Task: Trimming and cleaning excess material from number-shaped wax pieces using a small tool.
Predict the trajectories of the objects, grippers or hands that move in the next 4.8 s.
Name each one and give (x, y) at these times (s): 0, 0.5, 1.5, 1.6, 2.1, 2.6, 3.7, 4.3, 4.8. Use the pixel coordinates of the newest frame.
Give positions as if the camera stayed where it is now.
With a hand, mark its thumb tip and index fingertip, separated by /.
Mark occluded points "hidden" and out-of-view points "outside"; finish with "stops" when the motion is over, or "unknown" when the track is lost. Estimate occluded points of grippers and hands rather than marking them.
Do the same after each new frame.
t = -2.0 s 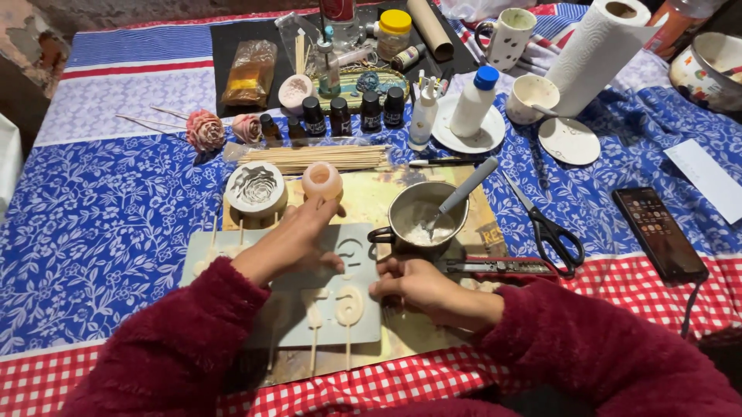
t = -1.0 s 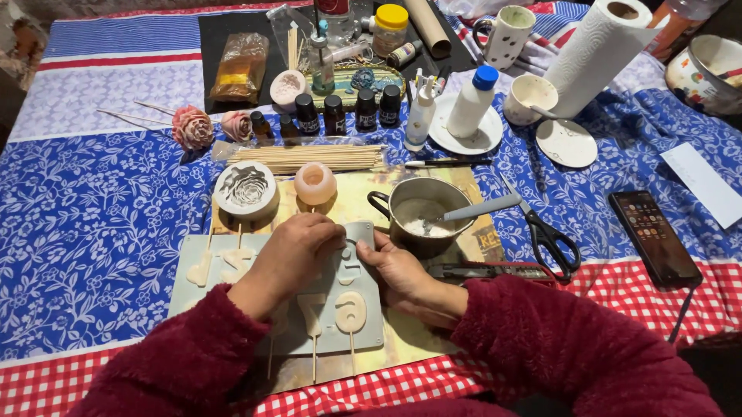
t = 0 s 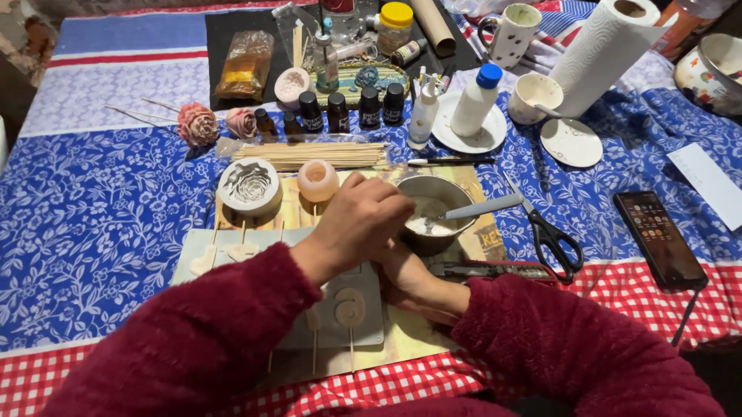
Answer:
left hand: (402, 220)/(407, 211) (397, 213)/(393, 204) (334, 261)/(336, 250) (333, 261)/(337, 250) (374, 219)/(367, 214) (416, 213)/(412, 207) (351, 279)/(350, 266) (350, 277)/(354, 259) (354, 240)/(350, 233)

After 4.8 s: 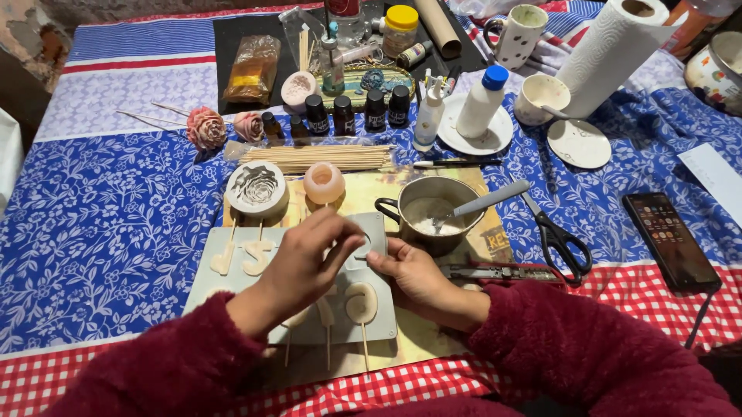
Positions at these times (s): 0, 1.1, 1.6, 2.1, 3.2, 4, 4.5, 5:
left hand: (360, 243)/(356, 236) (343, 285)/(333, 245) (351, 283)/(338, 237) (353, 284)/(339, 237) (349, 272)/(338, 237) (347, 268)/(334, 234) (344, 269)/(326, 233) (341, 266)/(327, 234)
right hand: (372, 253)/(361, 247) (356, 251)/(349, 253) (350, 267)/(341, 248) (354, 272)/(346, 251) (359, 273)/(349, 256) (377, 234)/(355, 241) (342, 240)/(336, 245) (343, 239)/(335, 241)

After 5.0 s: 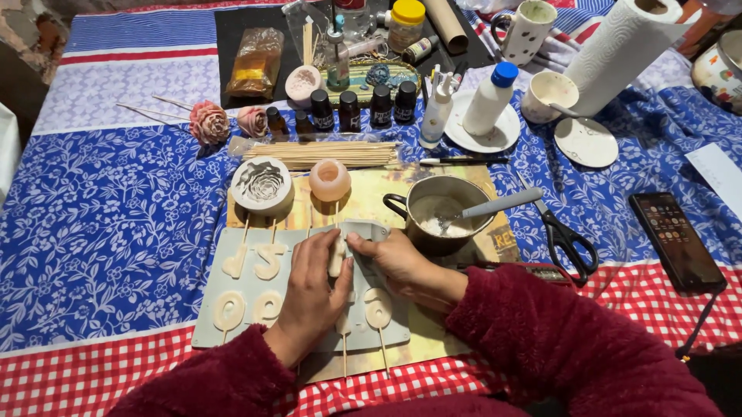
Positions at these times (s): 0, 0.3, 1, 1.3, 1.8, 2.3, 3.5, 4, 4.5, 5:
wax number 4 on a stick: (337, 258) (338, 257) (340, 254) (337, 257) (338, 263) (340, 262) (344, 251) (339, 288) stops
left hand: (350, 263)/(337, 231) (349, 263)/(337, 231) (348, 264)/(335, 230) (346, 264)/(328, 232) (346, 271)/(334, 241) (347, 270)/(335, 241) (337, 251)/(344, 229) (342, 301)/(349, 275) (341, 244)/(343, 229) (345, 243)/(342, 228)
right hand: (351, 236)/(343, 238) (348, 243)/(343, 244) (348, 243)/(341, 241) (350, 249)/(342, 242) (347, 261)/(343, 253) (348, 258)/(344, 250) (354, 241)/(354, 230) (358, 232)/(357, 228) (357, 245)/(352, 235) (359, 245)/(352, 237)

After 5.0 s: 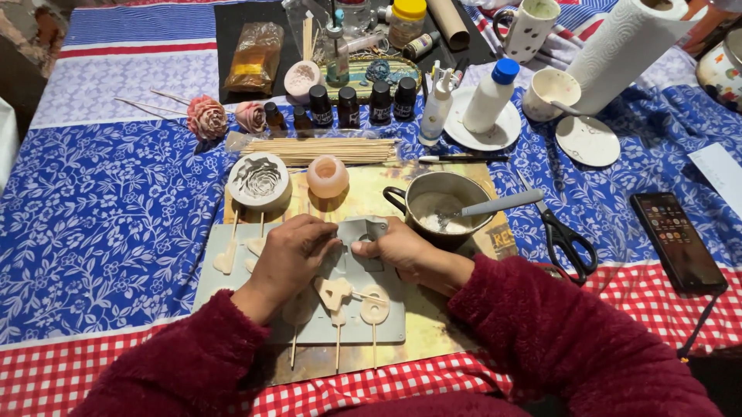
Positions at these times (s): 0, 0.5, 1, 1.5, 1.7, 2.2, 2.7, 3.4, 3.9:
left hand: (337, 243)/(335, 228) (333, 227)/(332, 219) (424, 217)/(442, 198) (347, 204)/(347, 196) (332, 235)/(331, 224) (332, 246)/(337, 233) (377, 197)/(370, 196) (389, 206)/(387, 192) (317, 274)/(318, 262)
right hand: (352, 245)/(345, 236) (352, 243)/(346, 237) (381, 236)/(366, 227) (354, 243)/(349, 237) (353, 242)/(346, 237) (352, 240)/(347, 234) (356, 241)/(349, 232) (356, 230)/(348, 228) (336, 269)/(336, 246)

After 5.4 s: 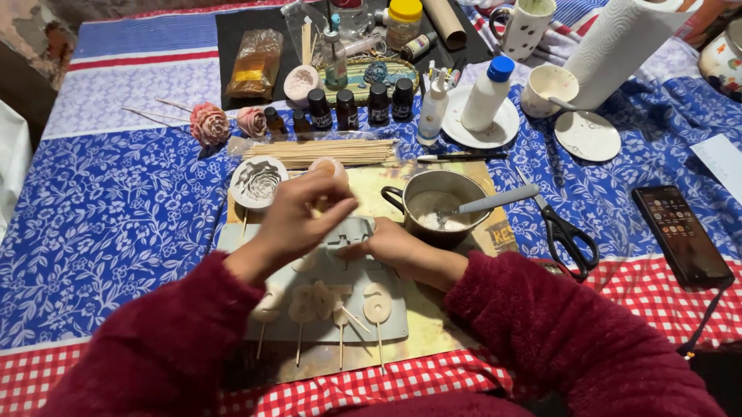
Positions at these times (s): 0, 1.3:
left hand: (353, 205)/(348, 202) (325, 243)/(322, 230)
right hand: (342, 253)/(337, 244) (358, 299)/(369, 288)

